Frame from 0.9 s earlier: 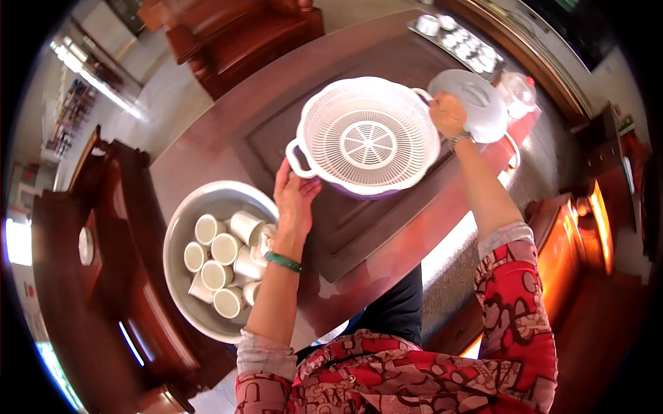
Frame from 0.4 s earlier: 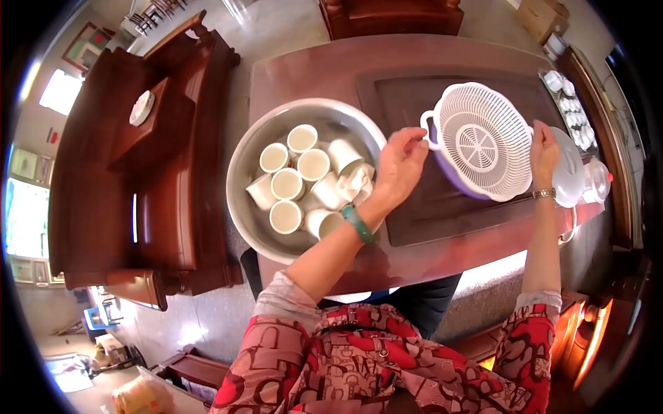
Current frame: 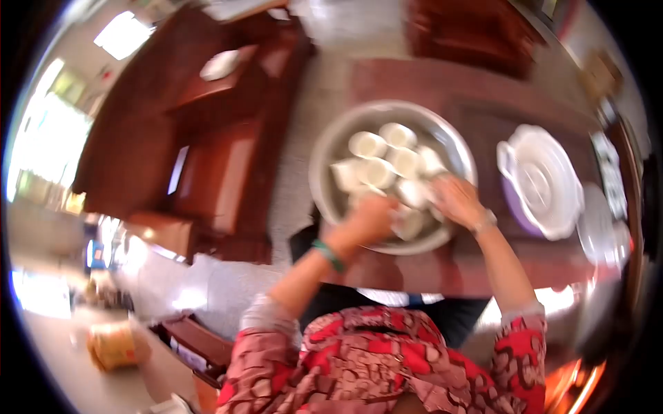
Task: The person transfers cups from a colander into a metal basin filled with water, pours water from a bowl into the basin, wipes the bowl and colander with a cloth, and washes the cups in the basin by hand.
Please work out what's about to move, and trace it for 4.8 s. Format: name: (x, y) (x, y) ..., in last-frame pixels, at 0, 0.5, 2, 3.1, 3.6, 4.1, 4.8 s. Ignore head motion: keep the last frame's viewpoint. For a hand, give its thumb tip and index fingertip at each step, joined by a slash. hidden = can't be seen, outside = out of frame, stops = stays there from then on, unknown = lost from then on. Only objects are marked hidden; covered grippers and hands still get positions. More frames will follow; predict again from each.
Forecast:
small white cloth: (437, 202) (437, 179) (427, 208) (422, 207) hidden hidden (425, 218)
left hand: (394, 220)/(393, 210) (405, 229)/(406, 208) (409, 232)/(402, 205) (398, 208)/(399, 203) (406, 202)/(404, 202) (402, 194)/(403, 198) (401, 196)/(400, 215)
right hand: (441, 201)/(436, 189) (437, 181)/(436, 176) (417, 216)/(417, 213) (416, 220)/(408, 212) (413, 215)/(412, 219) (413, 212)/(414, 217) (406, 218)/(408, 216)

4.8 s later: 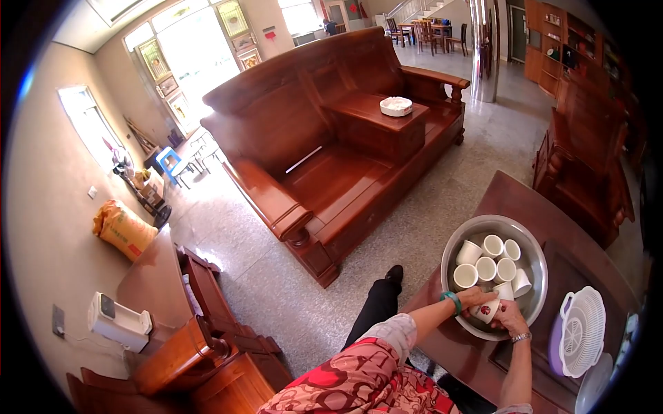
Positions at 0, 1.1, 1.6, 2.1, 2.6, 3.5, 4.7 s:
small white cloth: (497, 320) (496, 316) (494, 310) (492, 304) (493, 308) (498, 304) (490, 322)
left hand: (498, 293)/(485, 308) (492, 282)/(490, 289) (489, 294)/(488, 294) (488, 283)/(484, 292) (486, 283)/(485, 291) (488, 285)/(484, 295) (498, 292)/(489, 298)
right hand: (490, 311)/(491, 311) (493, 310)/(495, 307) (497, 306)/(496, 305) (493, 302)/(490, 307) (492, 305)/(490, 309) (496, 313)/(502, 300) (490, 309)/(487, 310)

